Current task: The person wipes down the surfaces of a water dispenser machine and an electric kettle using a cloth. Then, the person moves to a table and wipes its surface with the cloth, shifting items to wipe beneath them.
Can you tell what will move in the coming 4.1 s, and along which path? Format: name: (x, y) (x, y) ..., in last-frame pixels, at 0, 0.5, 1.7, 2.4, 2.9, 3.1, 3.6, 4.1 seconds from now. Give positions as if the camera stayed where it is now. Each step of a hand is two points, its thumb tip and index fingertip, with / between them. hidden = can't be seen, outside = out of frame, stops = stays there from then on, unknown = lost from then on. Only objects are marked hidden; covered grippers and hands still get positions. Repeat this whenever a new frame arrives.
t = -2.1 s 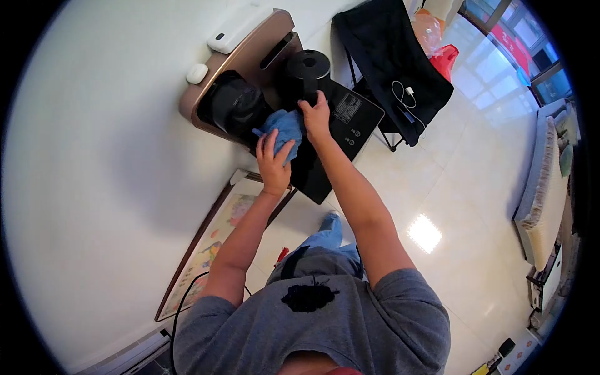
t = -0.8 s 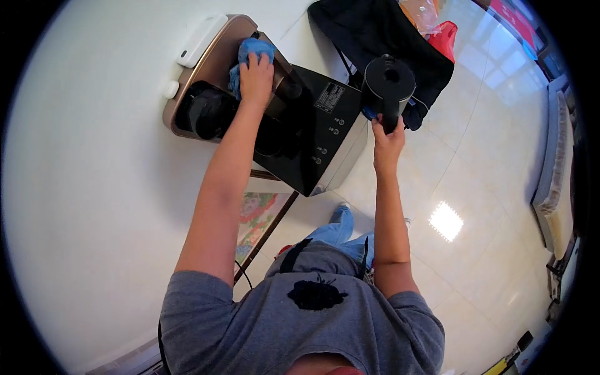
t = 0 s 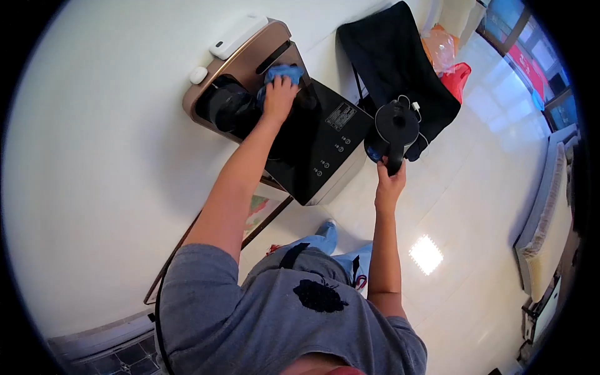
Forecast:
blue cloth: (281, 80) (288, 55) (278, 68) (280, 129) (293, 178) (264, 156) (301, 180) (292, 171)
black electric kettle: (393, 131) (398, 134) (386, 136) (372, 134) (338, 122) (328, 107) (301, 82) (300, 87)
left hand: (288, 92)/(290, 84) (300, 65)/(301, 59) (290, 75)/(290, 72) (290, 140)/(292, 128) (295, 199)/(300, 185) (273, 174)/(275, 160) (304, 208)/(309, 191) (301, 196)/(302, 177)
right hand: (381, 162)/(387, 158) (387, 165)/(393, 162) (376, 171)/(383, 167) (369, 169)/(375, 168) (343, 159)/(348, 149) (331, 139)/(337, 128) (298, 106)/(304, 102) (287, 111)/(298, 105)

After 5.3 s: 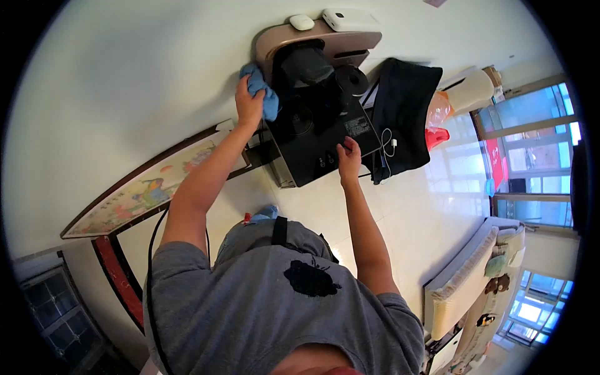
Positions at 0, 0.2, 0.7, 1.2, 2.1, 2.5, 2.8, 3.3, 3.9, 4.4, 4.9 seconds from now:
blue cloth: (260, 91) (273, 138) (329, 154) (350, 166) (296, 182) (381, 234) (403, 309) (402, 344) (411, 360) (417, 365) (436, 357)
left hand: (260, 92)/(247, 77) (276, 131)/(271, 121) (293, 150)/(293, 141) (265, 169)/(288, 157) (274, 170)/(289, 154) (335, 191)/(348, 180) (390, 250)/(399, 241) (401, 329)/(402, 328) (414, 361)/(409, 358) (422, 363)/(419, 360) (442, 360)/(439, 358)
right hand: (338, 145)/(345, 138) (317, 157)/(325, 143) (315, 175)/(320, 153) (345, 163)/(356, 164) (313, 171)/(298, 168) (396, 237)/(386, 223) (410, 321)/(409, 306) (402, 356)/(408, 344) (413, 367)/(409, 365) (411, 372)/(411, 374) (431, 362)/(430, 357)

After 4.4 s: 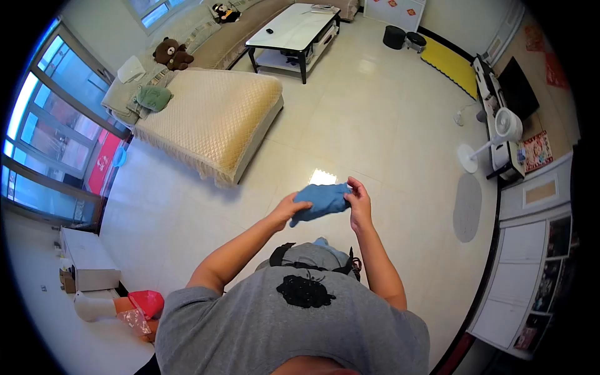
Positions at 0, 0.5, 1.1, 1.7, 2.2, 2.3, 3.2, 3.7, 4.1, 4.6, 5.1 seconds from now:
blue cloth: (322, 202) (288, 123) (320, 71) (312, 21) (300, 44) (300, 46) (310, 52) (322, 36) (303, 54) (291, 42) (289, 48)
left hand: (311, 204)/(311, 196) (281, 111)/(284, 113) (311, 68)/(310, 70) (286, 66)/(286, 70) (278, 61)/(277, 64) (278, 60)/(276, 63) (278, 64)/(274, 59) (277, 65)/(273, 60) (277, 64)/(274, 61) (280, 63)/(276, 60) (270, 42)/(269, 38)
right hand: (345, 195)/(349, 178) (304, 116)/(299, 123) (330, 63)/(328, 66) (311, 19)/(314, 17) (300, 48)/(302, 43) (298, 50)/(301, 45) (304, 58)/(307, 52) (317, 42)/(320, 38) (303, 60)/(300, 55) (288, 48)/(287, 44) (289, 53)/(286, 50)

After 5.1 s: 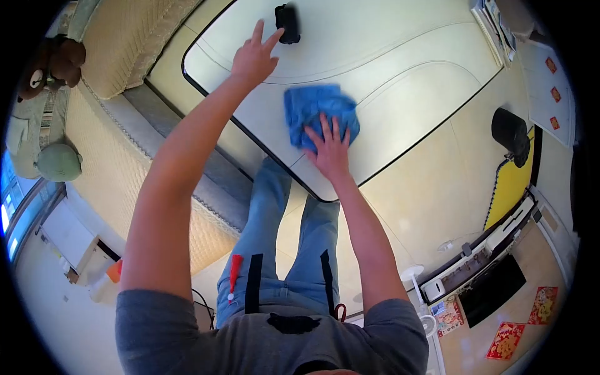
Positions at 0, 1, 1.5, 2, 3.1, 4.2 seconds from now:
blue cloth: (321, 115) (296, 97) (252, 71) (330, 165) (306, 150) (305, 117)
small black device: (288, 23) (202, 60) (145, 215) (163, 227) (157, 225) (157, 225)
left hand: (275, 58)/(280, 32) (213, 83)/(211, 79) (158, 220)/(156, 220) (178, 219)/(174, 223) (193, 164)/(184, 151) (222, 103)/(210, 71)
right hand: (306, 150)/(307, 128) (283, 135)/(281, 111) (257, 108)/(244, 88) (330, 198)/(317, 184) (304, 183)/(293, 164) (286, 151)/(289, 127)

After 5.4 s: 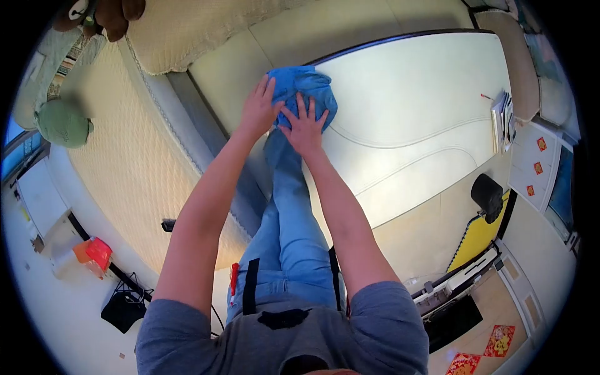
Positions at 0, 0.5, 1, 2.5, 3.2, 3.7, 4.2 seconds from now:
blue cloth: (301, 97) (387, 61) (360, 74) (435, 54) (461, 67) (422, 32) (420, 23)
left hand: (280, 103)/(274, 76) (285, 109)/(291, 85) (276, 106)/(287, 88) (356, 25)/(360, 27) (406, 28)/(405, 30) (424, 20)/(412, 26) (428, 20)/(423, 22)
right hand: (282, 126)/(282, 105) (359, 62)/(376, 54) (328, 77)/(348, 66) (410, 41)/(426, 44) (445, 49)/(457, 60) (415, 24)/(419, 29) (448, 62)/(457, 71)

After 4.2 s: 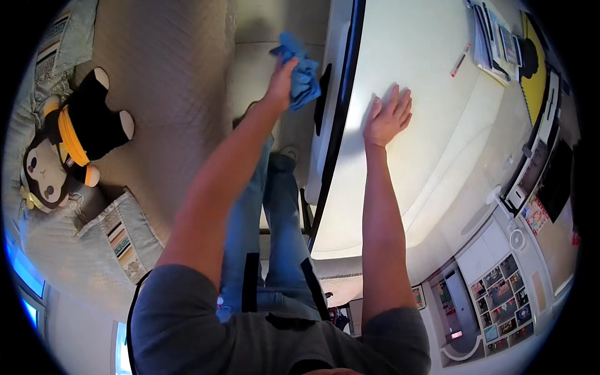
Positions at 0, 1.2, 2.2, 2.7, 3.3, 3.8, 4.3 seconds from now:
blue cloth: (299, 72) (322, 93) (319, 148) (324, 102) (391, 109) (401, 88) (397, 80)
left hand: (298, 60)/(295, 52) (329, 108)/(319, 91) (326, 158)/(322, 150) (321, 114)/(320, 94) (359, 82)/(371, 52) (354, 34)/(371, 2) (354, 40)/(369, 4)

